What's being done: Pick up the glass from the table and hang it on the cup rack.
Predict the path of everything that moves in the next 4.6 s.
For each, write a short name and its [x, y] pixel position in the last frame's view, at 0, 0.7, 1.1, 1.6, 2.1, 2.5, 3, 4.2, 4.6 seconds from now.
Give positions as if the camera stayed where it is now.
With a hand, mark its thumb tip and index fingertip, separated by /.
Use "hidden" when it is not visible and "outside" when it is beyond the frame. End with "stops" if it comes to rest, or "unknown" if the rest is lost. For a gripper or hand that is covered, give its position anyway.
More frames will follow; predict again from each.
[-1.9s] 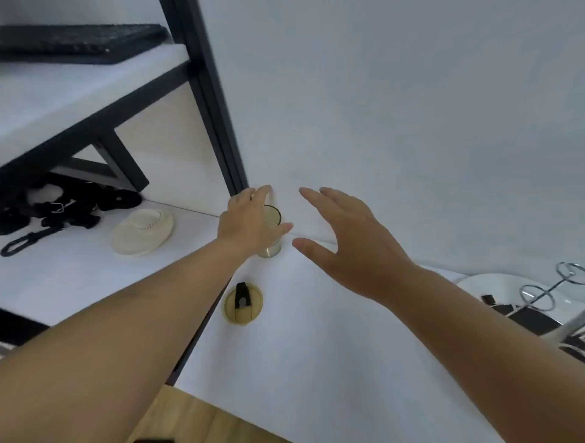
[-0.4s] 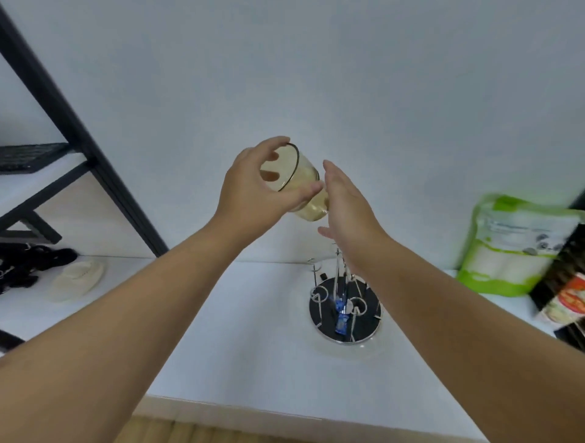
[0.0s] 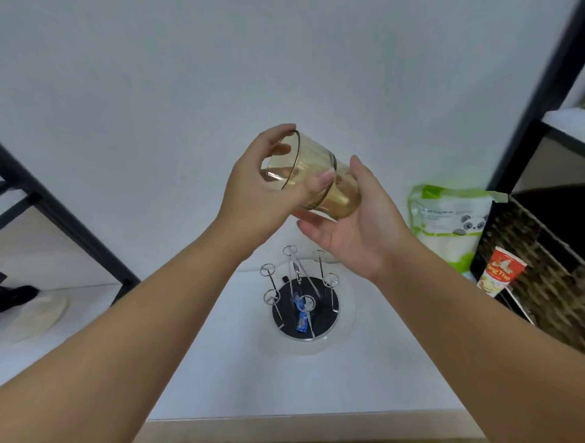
pale yellow tinted glass: [314, 176] [335, 284] [326, 287] [311, 301] [302, 309] [300, 315] [299, 315] [313, 308] [322, 290]
chrome cup rack with round black base: [303, 297] [303, 297] [303, 300] [302, 301] [296, 304] [295, 306] [292, 307] [291, 311] [289, 312]
left hand: [329, 172]/[296, 124] [276, 291]/[276, 281] [277, 290]/[277, 280] [276, 299]/[276, 288] [274, 297]/[275, 286] [273, 298]/[274, 287] [272, 298]/[273, 286] [283, 307]/[285, 302] [274, 299]/[273, 286]
right hand: [345, 161]/[309, 177] [345, 263]/[346, 249] [324, 271]/[337, 242] [302, 297]/[313, 254] [293, 307]/[303, 262] [293, 315]/[303, 262] [290, 317]/[302, 270] [300, 321]/[323, 271] [305, 319]/[323, 271]

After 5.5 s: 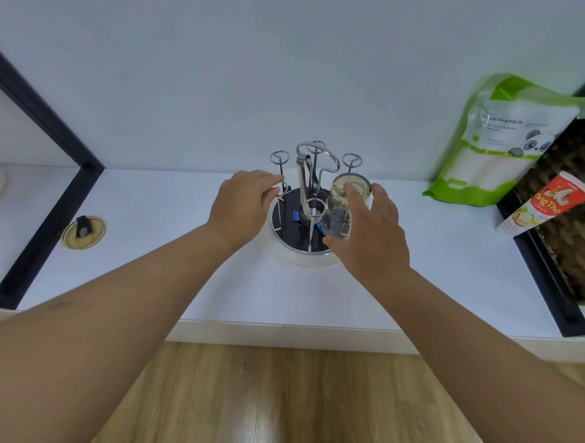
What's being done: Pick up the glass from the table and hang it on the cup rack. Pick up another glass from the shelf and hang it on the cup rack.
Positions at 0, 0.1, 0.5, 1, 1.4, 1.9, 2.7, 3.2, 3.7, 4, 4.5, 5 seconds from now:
left hand: [272, 187]/[279, 180] [271, 188]/[278, 180] [278, 149]/[280, 133] unknown
right hand: [328, 235]/[349, 184] [328, 235]/[349, 185] [341, 204]/[376, 135] unknown

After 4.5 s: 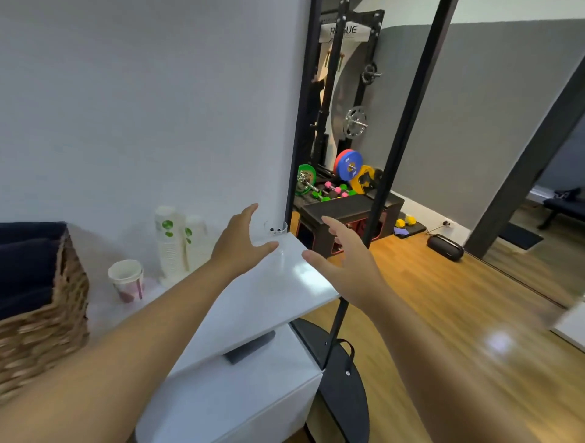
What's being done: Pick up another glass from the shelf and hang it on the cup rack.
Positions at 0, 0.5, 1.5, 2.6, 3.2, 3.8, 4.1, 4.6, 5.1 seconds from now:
clear glass with panda face: [275, 234] [275, 234] [267, 205] hidden hidden hidden hidden hidden outside
left hand: [277, 241]/[255, 204] [291, 233]/[265, 211] [285, 207]/[260, 180] unknown
right hand: [303, 250]/[322, 214] [290, 239]/[305, 212] [292, 220]/[305, 195] unknown

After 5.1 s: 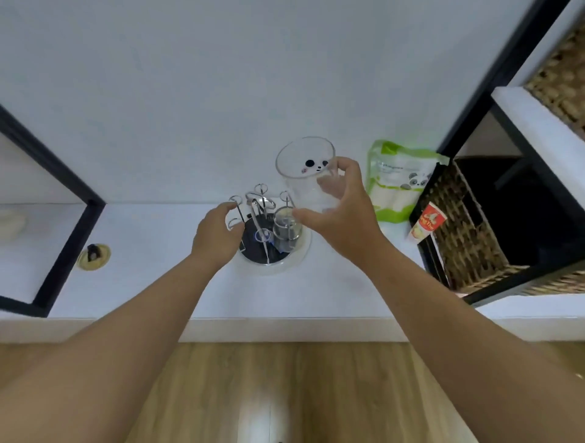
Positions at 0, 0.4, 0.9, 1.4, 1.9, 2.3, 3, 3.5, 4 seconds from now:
clear glass with panda face: [309, 175] [302, 245] [300, 256] [258, 237] [254, 240] [254, 247] [255, 249] [255, 249] [266, 247]
left hand: [241, 222]/[235, 205] [247, 257]/[242, 234] [236, 251]/[233, 230] [222, 240]/[230, 217] [219, 238]/[230, 233] [223, 241]/[233, 232] [225, 242]/[234, 231] [226, 243]/[235, 227] [230, 247]/[239, 236]
right hand: [293, 212]/[326, 169] [288, 265]/[312, 229] [291, 252]/[315, 228] [260, 235]/[269, 190] [254, 243]/[254, 205] [252, 252]/[252, 216] [253, 257]/[253, 219] [246, 261]/[253, 219] [258, 257]/[269, 215]

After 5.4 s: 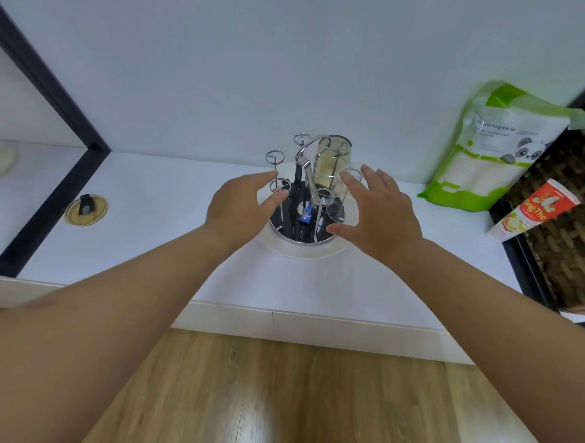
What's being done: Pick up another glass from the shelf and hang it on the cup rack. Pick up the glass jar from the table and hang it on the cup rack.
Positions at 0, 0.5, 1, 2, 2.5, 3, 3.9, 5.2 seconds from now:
clear glass with panda face: [346, 195] [346, 196] [338, 204] hidden hidden hidden hidden hidden
left hand: [282, 189]/[274, 170] [280, 189]/[277, 171] [270, 180]/[273, 162] unknown
right hand: [327, 226]/[345, 170] [337, 215]/[345, 170] [341, 219]/[337, 185] unknown

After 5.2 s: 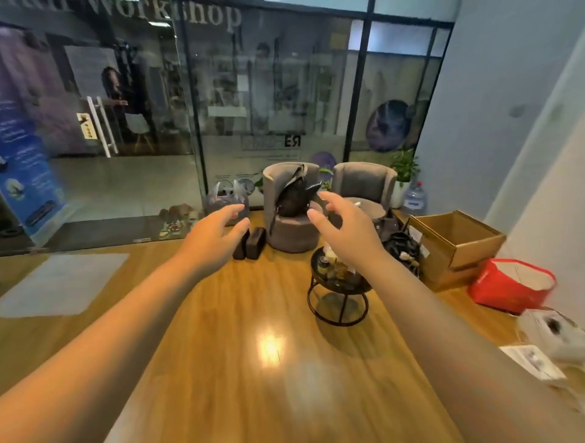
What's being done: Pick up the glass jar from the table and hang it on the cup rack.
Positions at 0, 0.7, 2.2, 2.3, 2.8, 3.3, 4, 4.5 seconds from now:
amber glass jar with lettering: [340, 269] [340, 269] [346, 265] [346, 266] [350, 257] [371, 216] [378, 131] [314, 114]
left hand: [247, 219]/[244, 205] [343, 214]/[341, 206] [347, 272]/[348, 260] [347, 272]/[348, 261] [353, 264]/[353, 253] [375, 223]/[377, 212] [389, 136]/[387, 126] [317, 79]/[310, 88]
right hand: [311, 209]/[319, 191] [356, 190]/[364, 183] [349, 259]/[357, 259] [348, 259]/[357, 259] [351, 257]/[363, 251] [367, 229]/[382, 218] [364, 149]/[379, 135] [301, 121]/[315, 111]

